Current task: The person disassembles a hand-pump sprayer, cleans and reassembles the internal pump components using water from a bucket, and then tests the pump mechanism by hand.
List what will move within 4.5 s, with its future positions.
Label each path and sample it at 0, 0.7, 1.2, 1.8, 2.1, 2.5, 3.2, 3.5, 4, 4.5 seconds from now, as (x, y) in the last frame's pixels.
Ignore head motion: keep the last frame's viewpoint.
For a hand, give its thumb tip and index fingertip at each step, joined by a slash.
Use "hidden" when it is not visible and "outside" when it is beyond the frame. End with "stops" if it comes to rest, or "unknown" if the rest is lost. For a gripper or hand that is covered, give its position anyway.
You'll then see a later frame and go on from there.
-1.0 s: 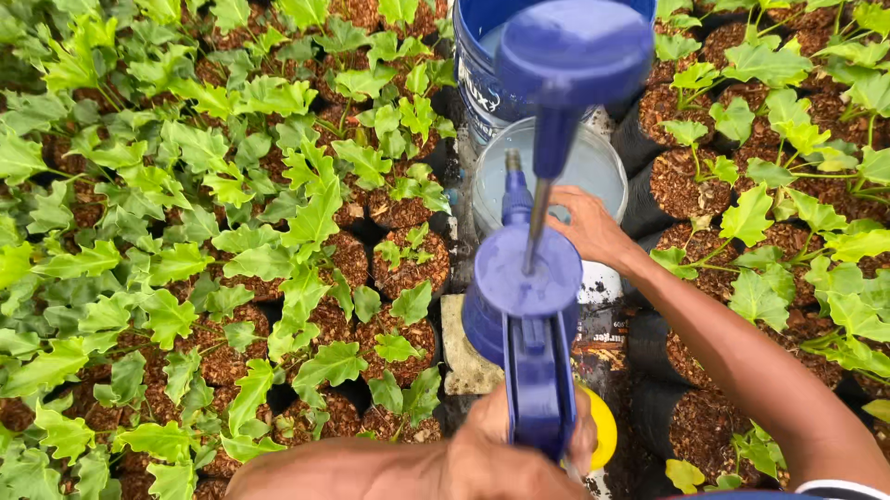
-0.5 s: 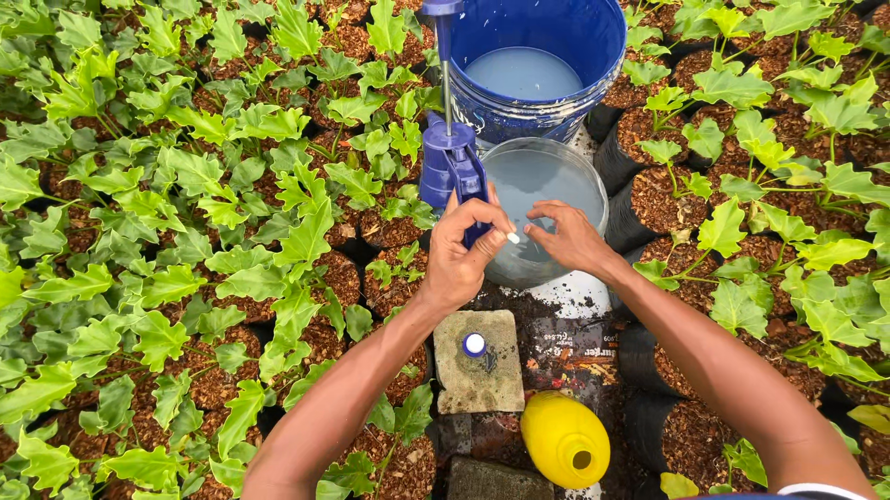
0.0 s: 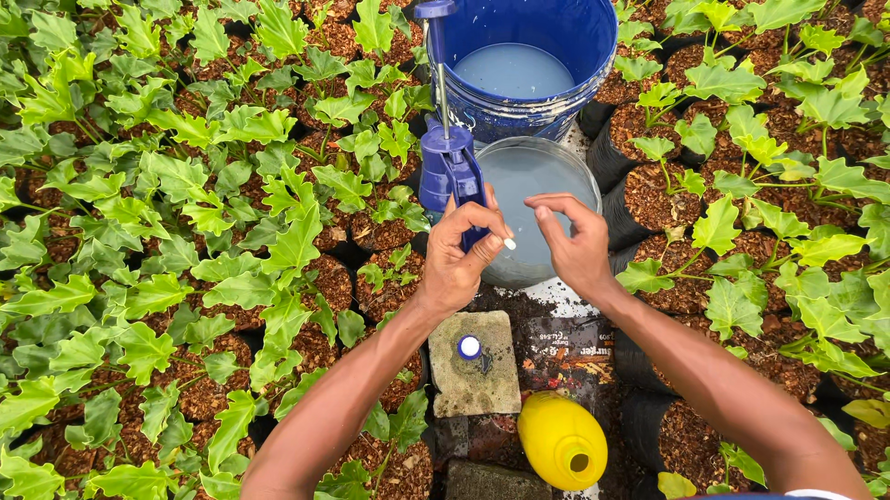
blue sprayer pump head: (449, 164) (468, 181) (436, 178) (426, 196) (425, 201) (439, 271) (436, 275) (431, 250) (402, 366) (379, 418)
left hand: (505, 238)/(509, 244) (522, 266)/(524, 269) (512, 268)/(518, 275) (517, 286)/(528, 297) (521, 293)/(536, 308) (563, 440)/(560, 420) (545, 424)/(542, 411) (529, 342)/(536, 348) outside outside
right hand: (540, 220)/(529, 216) (519, 283)/(523, 281) (519, 286)/(523, 284) (531, 311)/(536, 302) (541, 314)/(541, 308) (586, 465)/(580, 440) (574, 457)/(565, 428) (545, 376)/(549, 359) outside outside

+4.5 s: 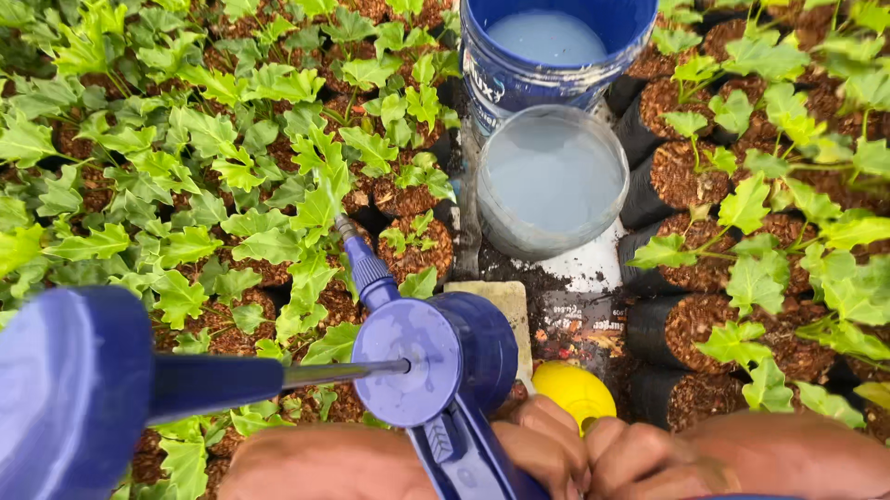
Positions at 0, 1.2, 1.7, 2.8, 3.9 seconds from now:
blue sprayer pump head: (420, 364) (417, 231) (411, 228) (457, 211) (469, 138)
left hand: outside/(545, 499) (531, 308)/(538, 308) (531, 292)/(544, 303) (531, 255)/(546, 262) (523, 175)/(534, 158)
right hand: outside (551, 325)/(550, 315) (551, 314)/(559, 299) (557, 268)/(542, 270) (550, 123)/(551, 130)

